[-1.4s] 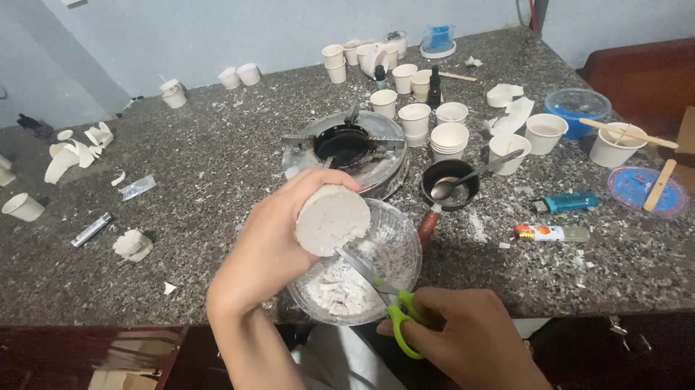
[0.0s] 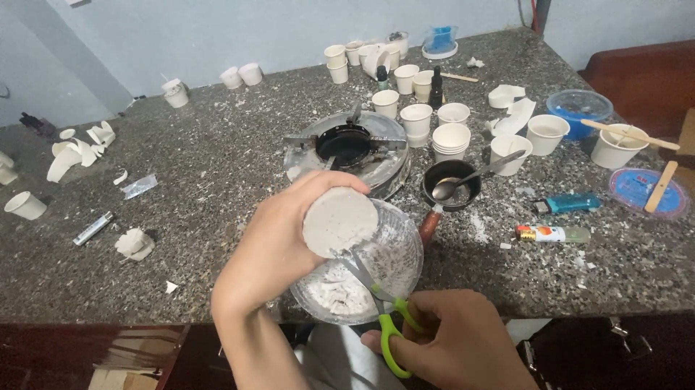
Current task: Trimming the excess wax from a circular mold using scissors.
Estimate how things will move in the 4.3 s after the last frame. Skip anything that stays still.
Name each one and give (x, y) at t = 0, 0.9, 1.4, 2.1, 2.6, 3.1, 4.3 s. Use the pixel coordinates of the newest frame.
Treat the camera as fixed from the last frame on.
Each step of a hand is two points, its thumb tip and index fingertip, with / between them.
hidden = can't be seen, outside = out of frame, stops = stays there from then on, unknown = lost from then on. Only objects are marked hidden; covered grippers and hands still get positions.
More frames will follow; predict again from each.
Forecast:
round white wax block: (340, 222) (317, 220) (313, 218) (340, 221) (334, 221) (302, 204) (331, 218)
green-handled scissors: (382, 301) (385, 297) (382, 300) (383, 300) (381, 299) (371, 291) (375, 297)
left hand: (342, 240)/(366, 190) (335, 250)/(340, 183) (333, 248)/(334, 181) (341, 237)/(370, 192) (334, 239)/(361, 193) (335, 247)/(319, 167) (336, 239)/(359, 188)
right hand: (372, 337)/(439, 341) (397, 325)/(430, 344) (374, 335)/(448, 336) (370, 336)/(437, 338) (395, 328)/(440, 337) (363, 324)/(422, 329) (363, 333)/(433, 336)

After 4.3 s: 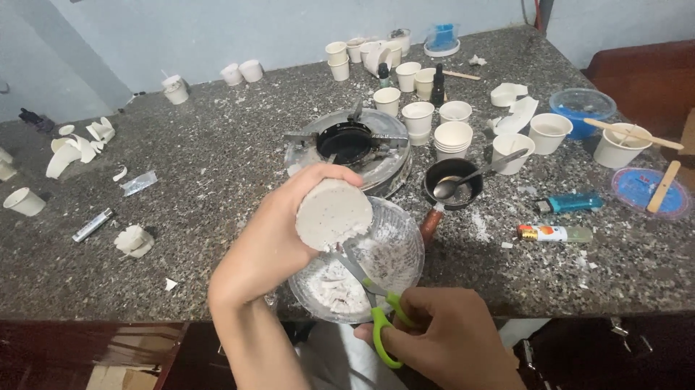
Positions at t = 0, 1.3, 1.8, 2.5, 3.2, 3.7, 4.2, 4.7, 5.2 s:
round white wax block: (333, 214) (305, 192) (313, 197) (345, 212) (295, 196) (299, 187) (317, 211) (308, 198) (295, 187)
green-handled scissors: (377, 295) (364, 287) (369, 289) (381, 290) (357, 289) (375, 281) (363, 294) (353, 283) (350, 284)
left hand: (339, 236)/(362, 185) (336, 222)/(319, 153) (330, 231)/(322, 156) (334, 233)/(372, 183) (326, 216)/(314, 152) (336, 229)/(305, 150) (333, 232)/(336, 167) (317, 220)/(328, 161) (314, 214)/(302, 146)
right hand: (365, 330)/(435, 334) (355, 309)/(400, 342) (354, 320)/(423, 333) (370, 319)/(443, 331) (357, 315)/(375, 351) (359, 310)/(421, 335) (349, 328)/(420, 338) (339, 319)/(403, 332) (339, 309)/(383, 340)

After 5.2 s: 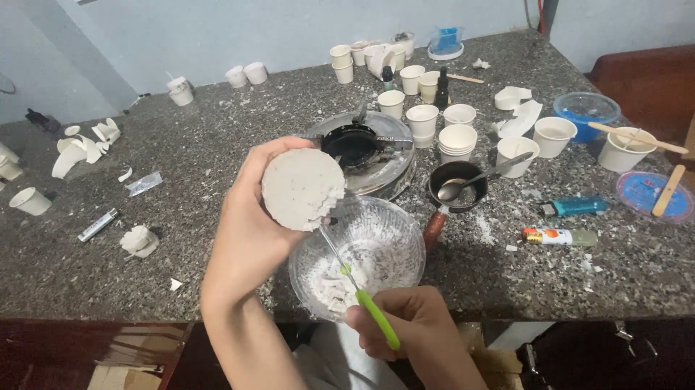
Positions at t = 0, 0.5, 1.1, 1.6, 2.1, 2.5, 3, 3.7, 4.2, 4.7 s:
round white wax block: (302, 188) (292, 176) (298, 206) (338, 240) (308, 195) (290, 175) (296, 198) (312, 233) (311, 224) (309, 219)
green-handled scissors: (355, 285) (365, 271) (369, 298) (379, 313) (376, 286) (357, 283) (396, 277) (379, 293) (382, 289) (403, 280)
left hand: (320, 215)/(309, 148) (323, 213)/(281, 135) (322, 238)/(314, 159) (350, 259)/(371, 213) (352, 214)/(327, 155) (345, 213)/(294, 126) (299, 240)/(313, 150) (320, 212)/(353, 210) (320, 205)/(345, 204) (328, 249)/(320, 176)
right hand: (344, 310)/(387, 341) (373, 289)/(389, 333) (352, 333)/(427, 348) (374, 355)/(450, 342) (393, 314)/(409, 360) (341, 321)/(376, 353) (379, 314)/(434, 334) (389, 322)/(429, 328) (396, 321)/(436, 334) (408, 312)/(458, 326)

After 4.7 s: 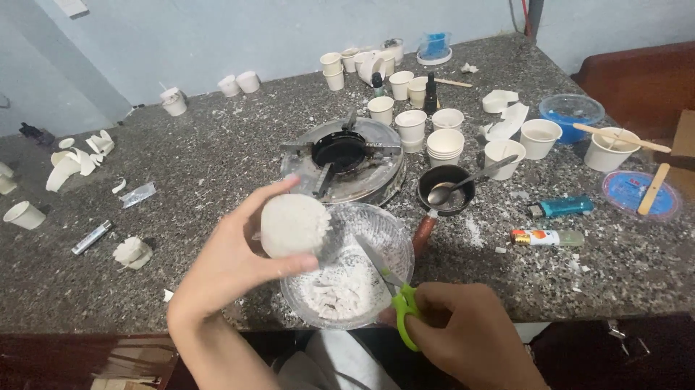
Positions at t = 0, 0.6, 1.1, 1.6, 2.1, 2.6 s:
round white wax block: (294, 226) (300, 226) (325, 232) (323, 231) (306, 230) (299, 231)
green-handled scissors: (392, 284) (369, 302) (375, 303) (377, 299) (372, 302) (382, 300)
left hand: (313, 256)/(306, 184) (320, 261)/(320, 183) (335, 253)/(355, 206) (318, 249)/(353, 210) (314, 254)/(333, 206) (322, 263)/(325, 201)
right hand: (398, 316)/(445, 328) (369, 334)/(425, 338) (372, 339)/(435, 340) (377, 333)/(435, 336) (378, 334)/(431, 341) (375, 336)/(442, 336)

